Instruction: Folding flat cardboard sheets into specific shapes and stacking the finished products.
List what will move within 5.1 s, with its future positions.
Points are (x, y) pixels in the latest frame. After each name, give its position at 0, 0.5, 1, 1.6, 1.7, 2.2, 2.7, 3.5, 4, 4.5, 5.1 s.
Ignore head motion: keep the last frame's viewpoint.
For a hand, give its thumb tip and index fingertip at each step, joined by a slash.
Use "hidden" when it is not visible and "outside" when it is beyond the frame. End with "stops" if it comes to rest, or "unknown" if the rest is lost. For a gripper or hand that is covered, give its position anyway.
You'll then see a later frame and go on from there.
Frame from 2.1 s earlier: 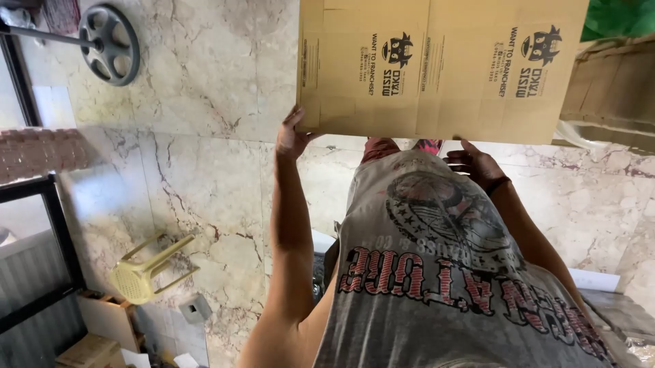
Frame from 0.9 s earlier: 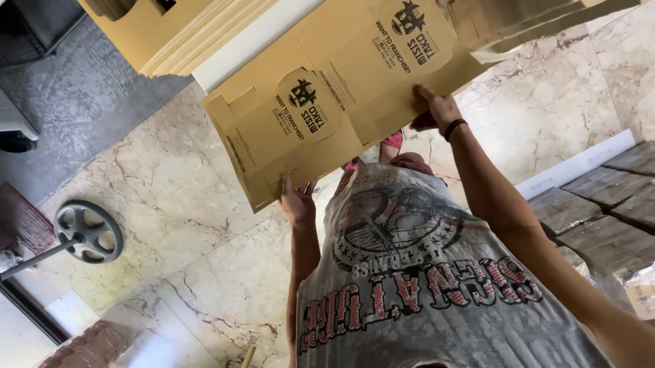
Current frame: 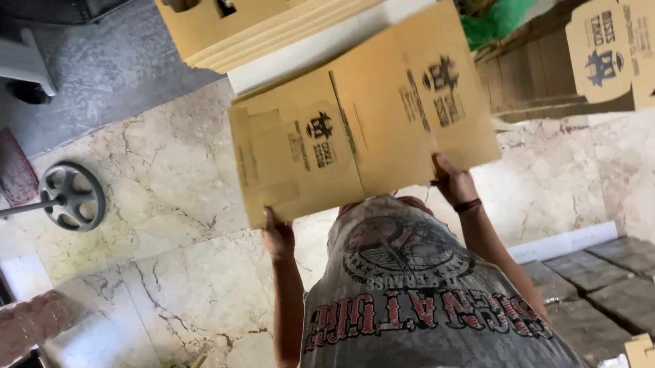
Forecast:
printed die-cut cardboard sheet: (360, 123) (364, 137) (345, 131) (353, 130) (354, 131) (352, 138) (348, 134) (362, 152) (365, 144) (370, 137) (368, 130)
left hand: (264, 200)/(266, 196) (283, 221)/(275, 215) (403, 142)/(382, 113) (425, 136)/(415, 97) (426, 139)/(419, 100) (426, 132)/(425, 108) (403, 142)/(414, 119) (371, 165)/(408, 151) (378, 149)/(415, 139) (427, 165)/(433, 117) (417, 154)/(433, 118)
right hand: (432, 150)/(430, 153) (472, 157)/(477, 156) (436, 147)/(448, 149) (442, 131)/(451, 134) (435, 87)/(443, 90) (397, 73)/(420, 90) (479, 113)/(499, 106) (380, 203)/(383, 207) (410, 176)/(405, 173) (410, 170)/(414, 190) (418, 158)/(405, 172)

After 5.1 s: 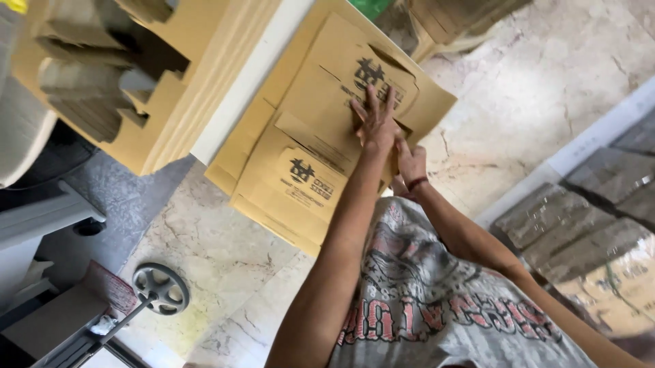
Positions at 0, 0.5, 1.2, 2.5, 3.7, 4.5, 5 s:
printed die-cut cardboard sheet: (336, 135) (332, 135) (341, 145) (314, 171) (333, 144) (332, 139) (348, 144)
left hand: (396, 130)/(390, 88) (387, 128)/(391, 95) (267, 174)/(256, 160) (293, 227)/(313, 198) (346, 195)/(332, 164) (320, 166)/(314, 152) (312, 103)/(304, 95)
right hand: (395, 137)/(391, 155) (412, 142)/(409, 150) (331, 239)/(338, 234) (323, 253)/(325, 271) (340, 203)/(347, 202) (345, 210)/(354, 217) (362, 200)/(367, 197)

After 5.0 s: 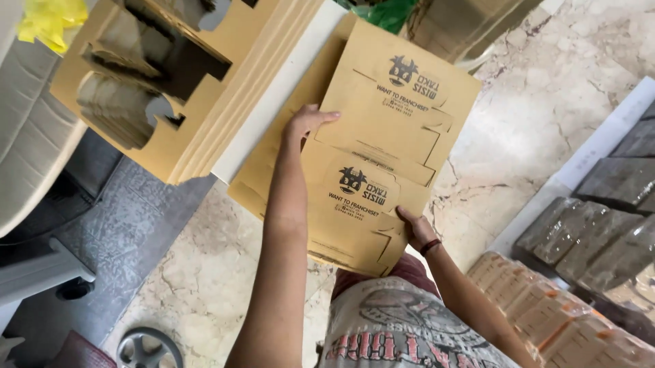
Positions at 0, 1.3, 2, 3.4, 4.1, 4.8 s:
printed die-cut cardboard sheet: (374, 151) (479, 113) (348, 159) (343, 147) (333, 136) (334, 134)
left hand: (336, 114)/(326, 112) (375, 165)/(388, 158) (351, 227)/(370, 228) (319, 257)/(310, 262) (314, 221)/(284, 239) (437, 97)/(388, 65)
right hand: (394, 204)/(397, 204) (620, 173)/(584, 172) (398, 65)/(411, 27) (445, 88)/(452, 88) (436, 90)/(441, 104) (445, 104)/(475, 105)

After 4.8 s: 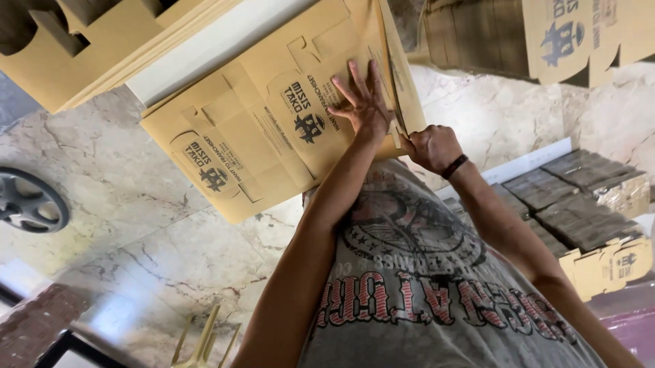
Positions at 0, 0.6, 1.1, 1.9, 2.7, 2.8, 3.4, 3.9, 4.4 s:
printed die-cut cardboard sheet: (287, 107) (298, 113) (298, 128) (301, 113) (303, 113) (303, 112) (298, 119) (298, 119) (295, 125)
left hand: (402, 116)/(373, 62) (343, 140)/(364, 105) (342, 154)/(374, 121) (328, 136)/(363, 119) (327, 136)/(355, 120) (332, 135)/(354, 118) (397, 153)/(409, 129) (395, 162)/(399, 144) (390, 177)/(384, 162)
right hand: (401, 137)/(423, 152) (388, 143)/(393, 153) (359, 165)/(357, 181) (357, 151)/(357, 157) (408, 140)/(405, 145) (426, 124)/(426, 126) (426, 102)/(430, 98) (401, 126)/(416, 103) (399, 107)/(405, 97)

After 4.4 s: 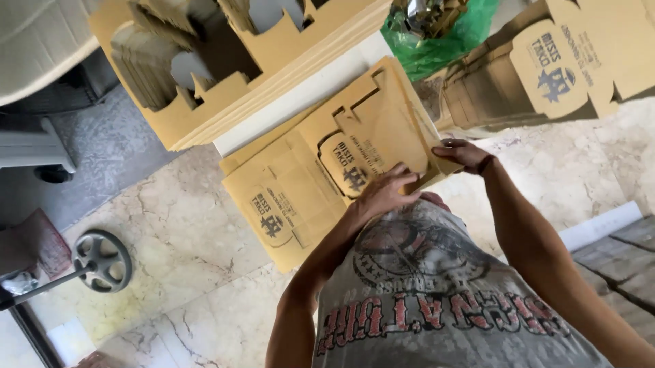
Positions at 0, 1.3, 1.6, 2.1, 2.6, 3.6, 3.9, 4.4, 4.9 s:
printed die-cut cardboard sheet: (338, 166) (343, 164) (343, 164) (343, 164) (343, 164) (332, 181) (339, 180) (353, 173) (346, 189)
cut-out cardboard box blank: hidden (640, 44) (635, 29) (579, 43) (601, 35) hidden hidden hidden hidden
left hand: (421, 195)/(415, 184) (494, 71)/(493, 50) (545, 43)/(538, 21) (513, 24)/outside (520, 16)/outside (292, 273)/(277, 261) (294, 241)/(260, 234) (332, 210)/(317, 175) (355, 211)/(318, 179)
right hand: (428, 148)/(433, 144) outside outside (620, 101)/(650, 67) outside (367, 207)/(367, 218) (367, 207)/(371, 215) (360, 214)/(364, 225) (354, 227)/(358, 235)

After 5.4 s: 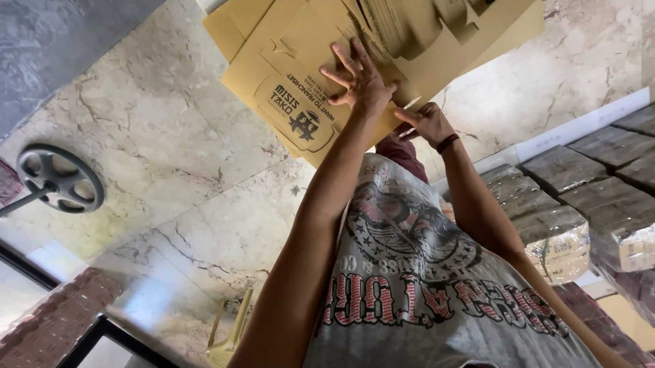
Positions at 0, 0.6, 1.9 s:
left hand: (400, 87)/(352, 40) (358, 99)/(359, 48) (329, 117)/(342, 83)
right hand: (395, 116)/(393, 119) (379, 113)/(402, 130) (355, 140)/(359, 139)

